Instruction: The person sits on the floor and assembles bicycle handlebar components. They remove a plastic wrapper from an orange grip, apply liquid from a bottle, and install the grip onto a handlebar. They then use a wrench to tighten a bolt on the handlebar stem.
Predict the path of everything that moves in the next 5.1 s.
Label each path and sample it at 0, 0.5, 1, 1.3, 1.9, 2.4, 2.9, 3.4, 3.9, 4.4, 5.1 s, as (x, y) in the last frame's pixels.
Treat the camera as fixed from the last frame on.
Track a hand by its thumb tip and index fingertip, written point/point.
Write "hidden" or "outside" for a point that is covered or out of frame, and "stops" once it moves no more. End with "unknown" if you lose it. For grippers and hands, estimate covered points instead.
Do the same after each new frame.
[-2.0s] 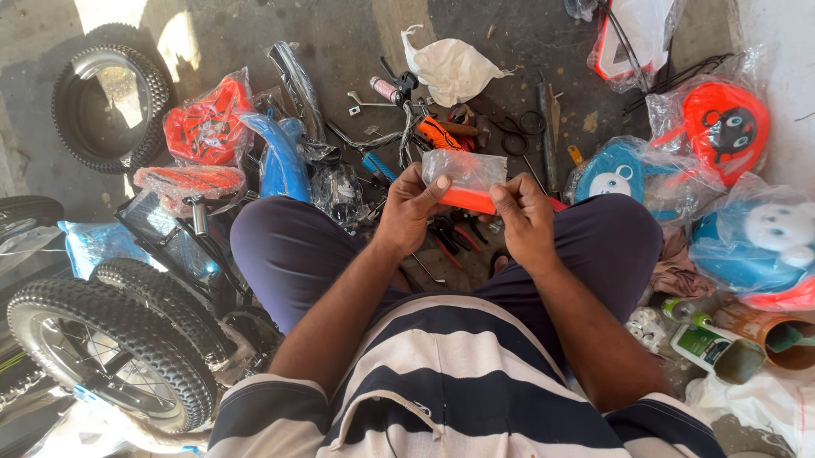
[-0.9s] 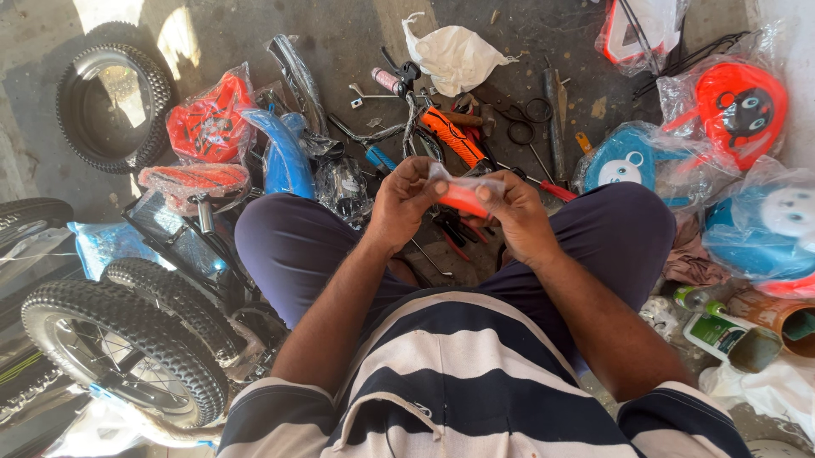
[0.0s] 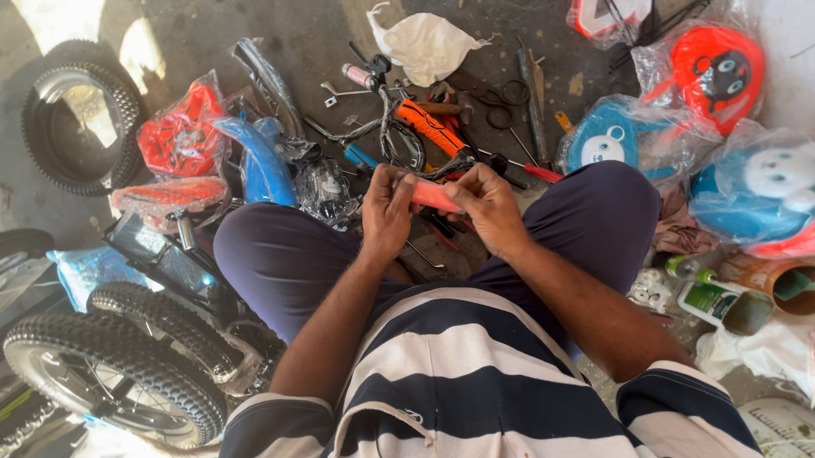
orange handlebar grip in clear plastic wrap: (433, 195) (392, 192) (362, 204) (379, 209) (395, 209) (412, 209) (443, 203) (394, 198) (432, 196) (407, 193) (416, 177)
black rubber band: hidden hidden hidden hidden (591, 121) (542, 85) (439, 195) (464, 173) (401, 194) (415, 188) (439, 191)
left hand: (410, 176)/(409, 182) (394, 171)/(402, 167) (384, 203)/(386, 205) (396, 209)/(393, 214) (412, 204)/(409, 206) (427, 205)/(424, 204) (439, 226)/(432, 209) (415, 215)/(406, 185) (436, 210)/(387, 133) (428, 206)/(424, 162) (431, 184)/(428, 174)
right hand: (451, 189)/(456, 191) (407, 206)/(417, 203) (564, 112)/(569, 96) (570, 155)/(583, 147) (582, 118)/(587, 120) (556, 96)/(545, 74) (441, 238)/(418, 165) (516, 151)/(463, 162) (418, 223)/(409, 126) (435, 212)/(434, 185) (439, 206)/(446, 204)

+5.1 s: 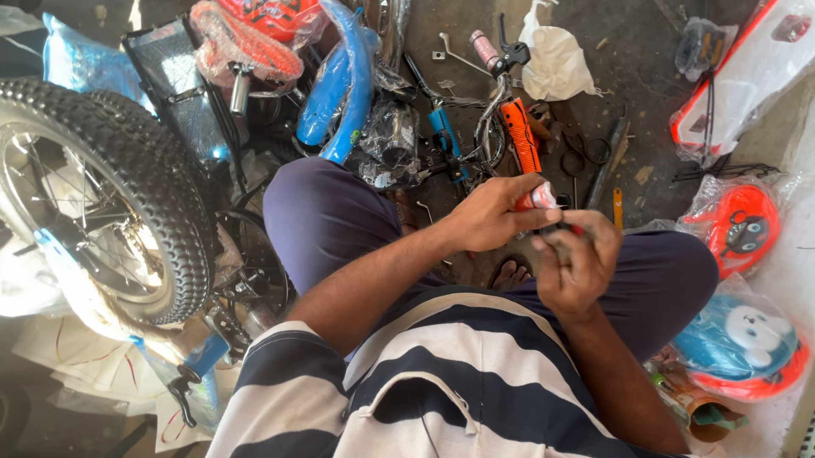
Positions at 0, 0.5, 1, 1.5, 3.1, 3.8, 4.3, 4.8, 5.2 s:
orange handlebar grip in clear plastic wrap: (536, 198) (538, 205) (555, 222) (554, 213) hidden hidden hidden hidden (494, 222)
black rubber band: (550, 224) (561, 224) (570, 230) hidden hidden hidden hidden hidden hidden
left hand: (556, 216)/(543, 201) (557, 222)/(555, 209) (559, 244)/(580, 210) (543, 227)/(568, 221) (506, 242)/(499, 240) (506, 237)/(502, 233) (507, 236)/(513, 227) (519, 238)/(520, 227) (500, 237)/(510, 204)
right hand: (539, 236)/(551, 239) (540, 237)/(568, 215) (614, 251)/(585, 246) (702, 266)/(573, 210) (507, 201)/(528, 168) (511, 212)/(534, 184) (442, 225)/(455, 187) (439, 214)/(452, 179) (514, 226)/(505, 205)

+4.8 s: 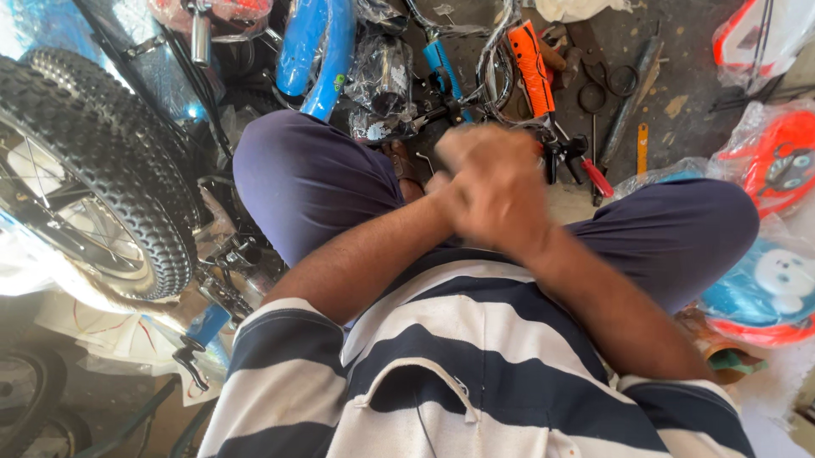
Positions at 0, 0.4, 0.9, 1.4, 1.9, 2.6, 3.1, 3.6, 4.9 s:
orange handlebar grip in clear plastic wrap: hidden (503, 181) (533, 122) (535, 129) (536, 110) (525, 115) (543, 148) (556, 168) (554, 172)
black rubber band: hidden hidden hidden hidden hidden (540, 151) (566, 177) (582, 185) (579, 213)
left hand: (530, 194)/(532, 182) (510, 198)/(521, 160) (554, 121)/(552, 118) (543, 114)/(548, 124) (547, 106)/(542, 114) (550, 138)/(542, 105) (553, 172)/(555, 139) (559, 189)/(561, 151) (573, 170)/(577, 165)
right hand: (441, 180)/(454, 138) (525, 185)/(515, 160) (609, 110)/(600, 106) (509, 203)/(508, 198) (498, 197)/(496, 189) (549, 166)/(547, 162) (591, 198)/(586, 191) (585, 204)/(607, 179) (590, 226)/(603, 196)

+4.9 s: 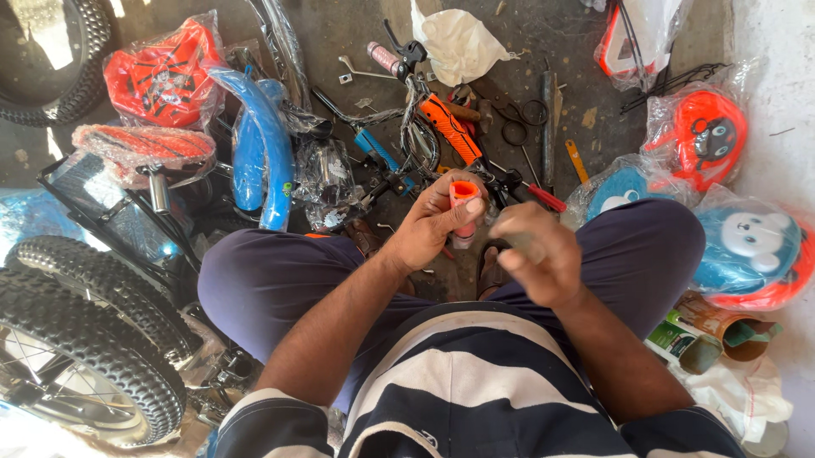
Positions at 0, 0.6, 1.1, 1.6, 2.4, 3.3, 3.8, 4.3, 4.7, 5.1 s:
orange handlebar grip in clear plastic wrap: (463, 210) (488, 208) (482, 204) (479, 206) (464, 224) (509, 207) (511, 232) (490, 228) (494, 224) (491, 220)
black rubber band: (494, 242) (503, 215) (495, 207) (488, 200) (483, 244) (509, 208) (515, 231) (502, 225) (503, 221) (504, 217)
left hand: (478, 205)/(483, 197) (483, 229)/(488, 200) (467, 224)/(478, 202) (474, 230)/(483, 184) (485, 210)/(487, 204) (491, 223)/(499, 199) (481, 240)/(513, 219) (474, 249)/(506, 234) (471, 238)/(497, 223) (477, 239)/(494, 202)
right hand: (508, 251)/(510, 220) (626, 234)/(570, 147) (505, 257)/(502, 188) (499, 249)/(500, 225) (479, 261)/(506, 249) (681, 216)/(531, 189) (668, 221)/(515, 207) (649, 233)/(514, 218) (498, 267)/(504, 205) (527, 236)/(535, 214)

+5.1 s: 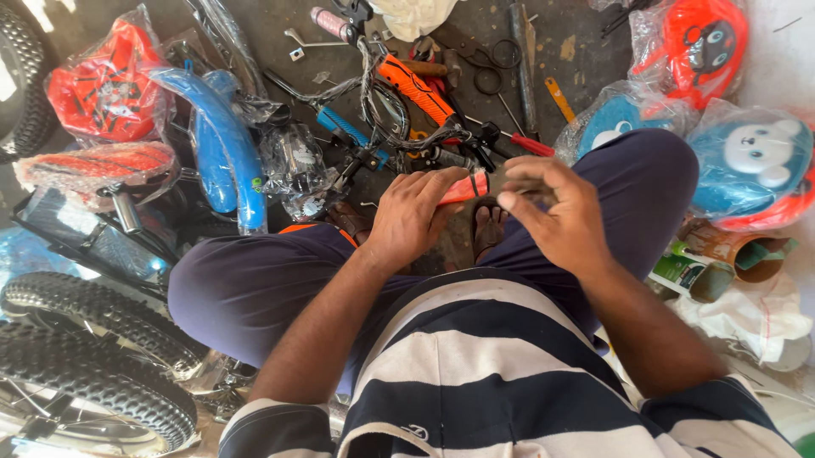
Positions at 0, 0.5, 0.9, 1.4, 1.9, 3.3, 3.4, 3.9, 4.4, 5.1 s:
black rubber band: (474, 186) (474, 186) (476, 187) (470, 185) (467, 182) (460, 172) (464, 173) (469, 176) (471, 185) (467, 186)
left hand: (452, 212)/(462, 170) (458, 211)/(464, 172) (461, 211)/(465, 175) (463, 207)/(463, 174) (453, 202)/(460, 173) (460, 194)/(454, 154) (460, 195)/(457, 156) (468, 200)/(462, 160) (470, 208)/(466, 167) (465, 202)/(468, 173)
right hand: (500, 202)/(507, 176) (497, 191)/(491, 182) (498, 188)/(490, 178) (482, 200)/(481, 180) (465, 206)/(477, 186) (470, 186)/(487, 176) (467, 182)/(483, 174) (477, 181)/(497, 172) (488, 183)/(505, 176) (500, 182)/(506, 167)

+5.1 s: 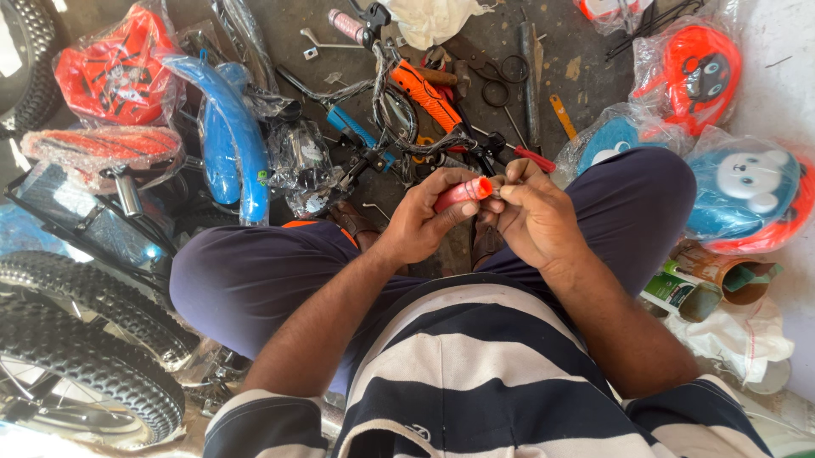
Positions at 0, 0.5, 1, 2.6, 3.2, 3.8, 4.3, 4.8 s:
orange handlebar grip in clear plastic wrap: (463, 195) (457, 193) (462, 189) (369, 109) (400, 139) (423, 142) (419, 158) (424, 154)
black rubber band: (475, 191) (469, 187) (468, 186) hidden hidden (429, 138) (424, 154) (431, 151)
left hand: (474, 207)/(477, 179) (477, 211)/(476, 173) (465, 205)/(465, 167) (362, 114)/(366, 75) (386, 134)/(406, 118) (411, 123)/(431, 114) (442, 172)/(432, 140) (446, 181)/(437, 119)
right hand: (508, 189)/(515, 175) (480, 199)/(480, 186) (475, 202)/(481, 179) (367, 175)/(351, 156) (375, 194)/(366, 178) (455, 146)/(451, 134) (453, 160)/(455, 146) (474, 144)/(475, 141)

